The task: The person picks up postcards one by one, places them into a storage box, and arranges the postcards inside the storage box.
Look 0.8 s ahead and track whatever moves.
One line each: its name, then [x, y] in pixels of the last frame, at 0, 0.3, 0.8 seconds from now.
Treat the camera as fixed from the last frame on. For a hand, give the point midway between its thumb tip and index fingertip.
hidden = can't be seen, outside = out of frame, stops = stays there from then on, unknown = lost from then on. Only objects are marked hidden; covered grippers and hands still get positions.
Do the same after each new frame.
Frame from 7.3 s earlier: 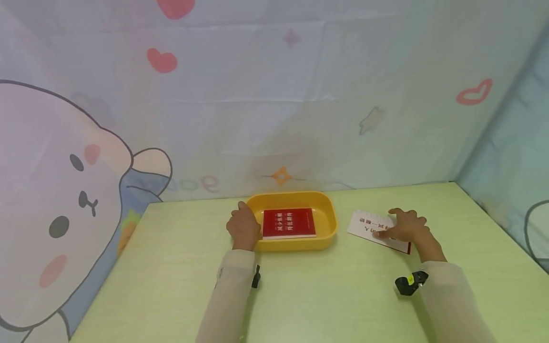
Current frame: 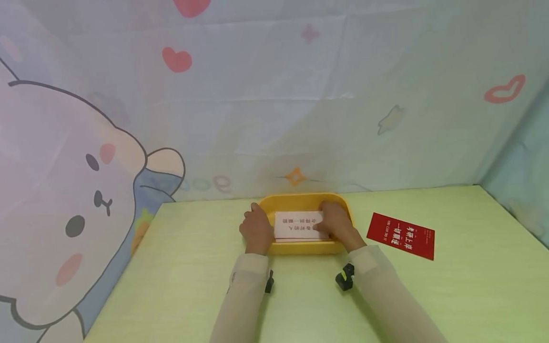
right hand: [321, 215] [321, 212] [325, 202]

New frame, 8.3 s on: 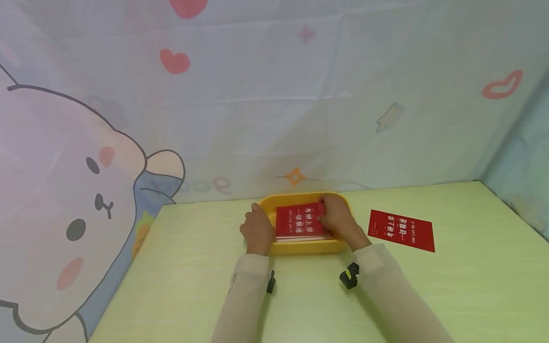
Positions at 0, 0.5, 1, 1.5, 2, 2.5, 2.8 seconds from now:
right hand: [322, 206] [322, 208] [322, 213] [321, 216] [321, 207] [332, 198] [341, 193]

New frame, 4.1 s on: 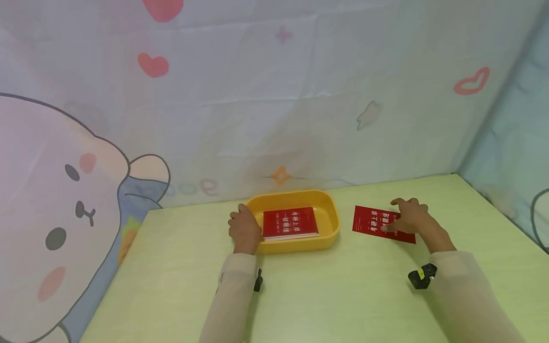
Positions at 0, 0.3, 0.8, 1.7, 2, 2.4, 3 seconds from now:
red 'You can do it' postcard: [384, 224] [384, 224] [385, 224] [382, 225] [383, 222] [379, 210] hidden
right hand: [387, 212] [392, 216] [392, 219] [391, 218] [391, 215] [397, 204] unknown

